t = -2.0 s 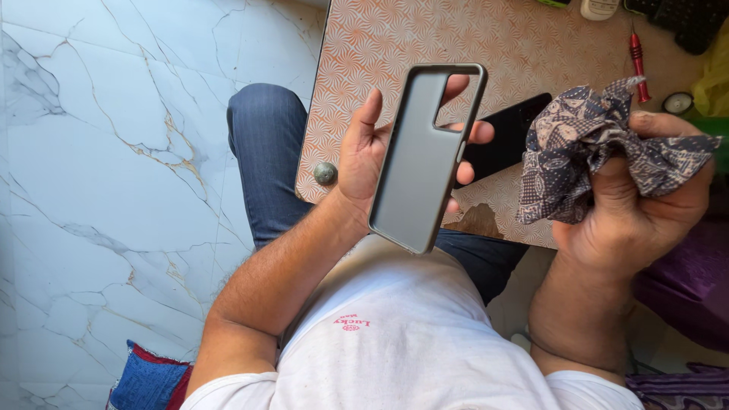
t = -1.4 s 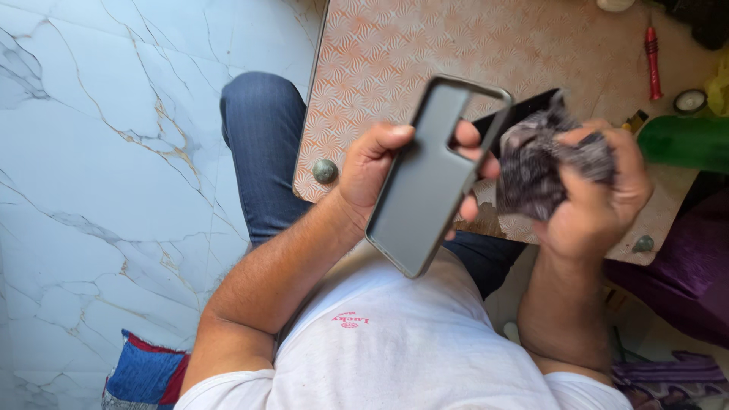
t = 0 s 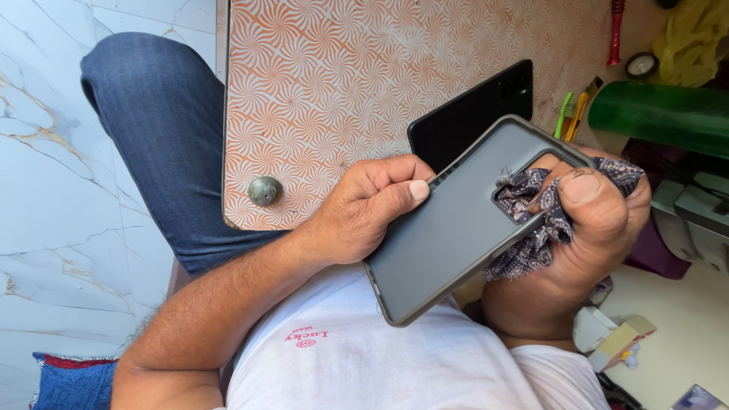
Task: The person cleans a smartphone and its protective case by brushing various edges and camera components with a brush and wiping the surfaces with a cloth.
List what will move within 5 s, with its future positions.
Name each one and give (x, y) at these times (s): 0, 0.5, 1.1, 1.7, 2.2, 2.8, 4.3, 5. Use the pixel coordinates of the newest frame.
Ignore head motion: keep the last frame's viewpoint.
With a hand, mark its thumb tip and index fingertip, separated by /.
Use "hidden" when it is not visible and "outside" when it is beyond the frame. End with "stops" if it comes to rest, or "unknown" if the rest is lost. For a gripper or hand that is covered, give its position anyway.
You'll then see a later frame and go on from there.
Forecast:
gray phone case: (473, 221) (471, 219) (475, 219) (476, 219) (411, 168) (440, 211) (389, 309) (391, 304)
dark patterned cloth: (544, 219) (537, 208) (549, 224) (568, 233) (602, 125) (504, 175) stops
green toothbrush: (562, 121) (562, 121) (562, 121) (562, 121) (562, 121) (552, 153) (463, 204) (467, 186)
left hand: (422, 186)/(439, 201) (422, 186)/(437, 202) (427, 190)/(441, 202) (432, 206)/(441, 197) (384, 172)/(386, 152) (405, 195)/(416, 185) (370, 268)/(363, 283) (367, 266)/(360, 282)
right hand: (581, 187)/(544, 209) (579, 174)/(550, 200) (575, 193)/(540, 217) (574, 196)/(543, 208) (492, 140)/(541, 88) (549, 179)/(555, 181) (429, 251)/(426, 259) (431, 245)/(425, 253)

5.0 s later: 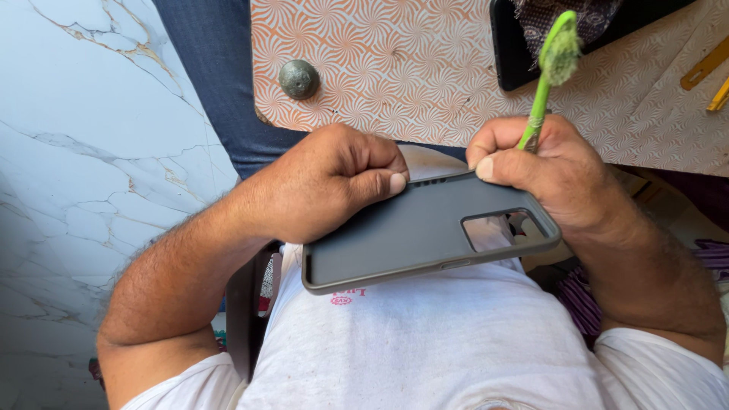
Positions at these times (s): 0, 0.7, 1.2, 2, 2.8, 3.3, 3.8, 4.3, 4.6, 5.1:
gray phone case: (428, 231) (535, 85) outside (432, 68) (447, 172) (431, 143) (427, 170) (440, 164) (443, 161) (448, 164)
green toothbrush: (543, 93) (657, 17) (721, 23) outside (710, 47) (502, 110) (503, 124) (553, 100) (522, 105) (518, 102)
left hand: (400, 182)/(393, 202) (414, 55)/(429, 88) outside (408, 124)/outside (393, 223)/(432, 63) (399, 195)/(423, 44) (409, 139)/(411, 115) (412, 122)/(443, 105) (409, 125)/(461, 92) (399, 136)/(458, 97)
right hand: (485, 167)/(477, 178) (601, 108)/(512, 127) (576, 156)/(569, 149) outside (664, 106)/(682, 52) (530, 127)/(525, 102) (535, 127)/(529, 114) (602, 84)/(612, 85) (585, 99)/(568, 97) (579, 100)/(579, 96)

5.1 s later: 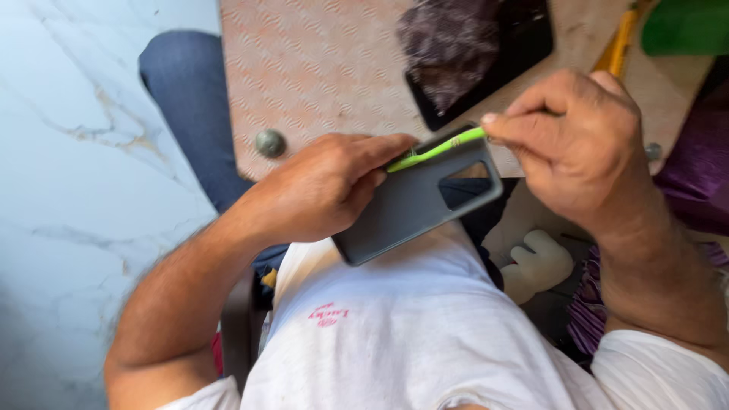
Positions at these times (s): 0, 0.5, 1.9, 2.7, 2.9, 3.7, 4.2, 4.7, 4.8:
gray phone case: (412, 197) (412, 197) (482, 228) (494, 151) (487, 157) (479, 175) (500, 174) (522, 195) (522, 195)
green toothbrush: (458, 141) (475, 133) (630, 86) (604, 208) (594, 215) (589, 238) (660, 222) (679, 229) (678, 229)
left hand: (369, 181)/(409, 144) (373, 178)/(415, 137) (443, 199)/(457, 209) (445, 169)/(450, 150) (435, 172)/(441, 145) (440, 185)/(453, 154) (451, 178)/(465, 149) (474, 186)/(487, 172) (473, 186)/(487, 172)
right hand: (502, 133)/(500, 130) (508, 124)/(507, 121) (545, 143)/(520, 151) (500, 177)/(525, 114) (504, 181)/(518, 110) (497, 204)/(503, 133) (516, 198)/(539, 127) (531, 218)/(554, 135) (530, 220)/(557, 138)

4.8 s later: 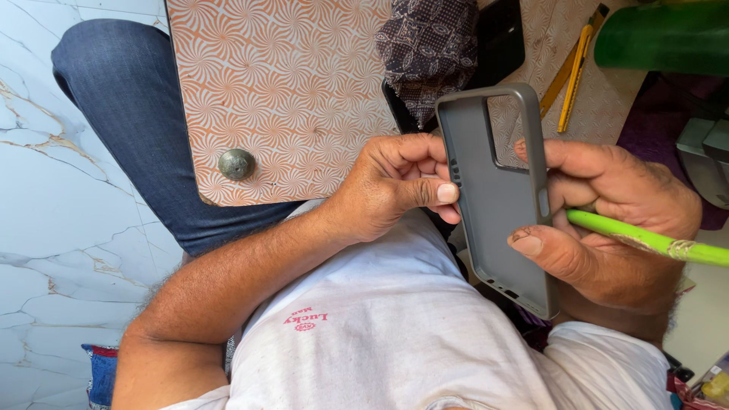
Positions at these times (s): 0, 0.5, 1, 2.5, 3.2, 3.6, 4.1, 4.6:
gray phone case: (501, 199) (497, 196) (490, 192) (407, 126) (402, 121) (400, 125) (394, 127) (393, 122)
green toothbrush: (655, 240) (638, 227) (631, 226) (439, 172) (402, 153) (391, 150) (405, 155) (648, 162)
left hand: (451, 187)/(464, 172) (450, 184)/(463, 171) (449, 183)/(458, 173) (348, 127)/(347, 118) (315, 113)/(322, 116) (310, 116)/(318, 114) (309, 115)/(316, 112) (319, 109)/(328, 111)
right hand: (512, 228)/(538, 143) (515, 223)/(530, 145) (500, 216)/(519, 141) (480, 200)/(473, 163) (442, 186)/(435, 170) (428, 191)/(419, 175) (436, 194)/(426, 172) (574, 202)/(588, 186)

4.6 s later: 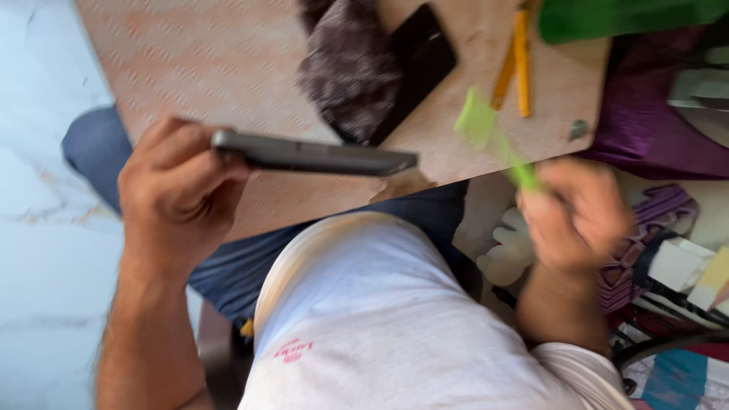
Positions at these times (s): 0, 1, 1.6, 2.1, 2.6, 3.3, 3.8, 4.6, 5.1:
gray phone case: (316, 156) (310, 149) (362, 174) (372, 133) (372, 123) (363, 123) (358, 122) (356, 123) (350, 128)
green toothbrush: (503, 148) (429, 58) stops
red precision screwdriver: hidden hidden (461, 95) (453, 100) (451, 101) (439, 101) (455, 110) (459, 206) (453, 221)
left hand: (245, 163)/(246, 165) (239, 160)/(237, 170) (276, 188)/(276, 151) (312, 135)/(292, 43) (316, 128)/(298, 36) (338, 144)/(279, 27) (325, 148)/(266, 20) (298, 117)/(314, 89) (310, 120)/(309, 83)

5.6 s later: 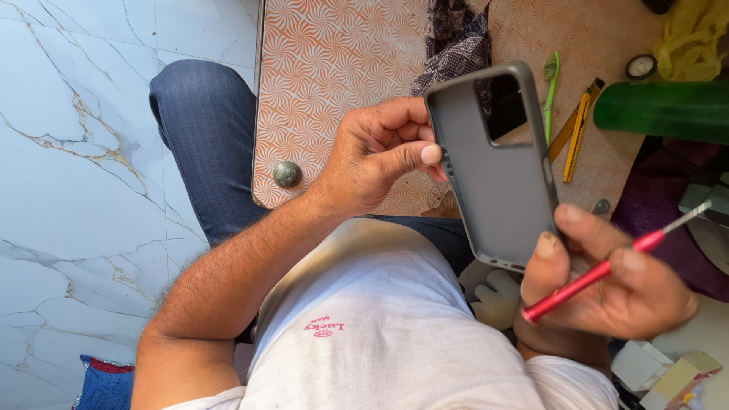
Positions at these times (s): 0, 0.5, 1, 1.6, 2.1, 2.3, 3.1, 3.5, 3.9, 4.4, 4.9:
gray phone case: (496, 169) (490, 176) (481, 163) (481, 161) (478, 163) (477, 158) (394, 86) (413, 118) (405, 125) (395, 127) (418, 124)
green toothbrush: (549, 108) (549, 108) (549, 108) (549, 108) (549, 108) (549, 108) (549, 108) (549, 108) (549, 108) (549, 108) (591, 126)
red precision screwdriver: (606, 269) (600, 284) (556, 271) (574, 252) (572, 258) (567, 251) (501, 165) (565, 108) (518, 44) (520, 28) (520, 28)
left hand: (432, 150)/(448, 121) (434, 154)/(449, 128) (437, 146)/(428, 103) (437, 156)/(428, 110) (437, 156)/(427, 104) (436, 155)/(418, 95) (351, 107)/(348, 46) (362, 133)/(378, 73) (358, 136)/(376, 73) (348, 138)/(360, 75) (369, 134)/(376, 78)
right hand: (576, 253)/(623, 229) (559, 281)/(578, 242) (522, 231)/(566, 248) (525, 228)/(587, 227) (520, 239)/(588, 233) (517, 230)/(580, 223) (499, 161)/(490, 152) (526, 97)/(527, 83) (514, 22)/(509, 17) (567, 137)/(576, 130) (556, 170)/(558, 145)

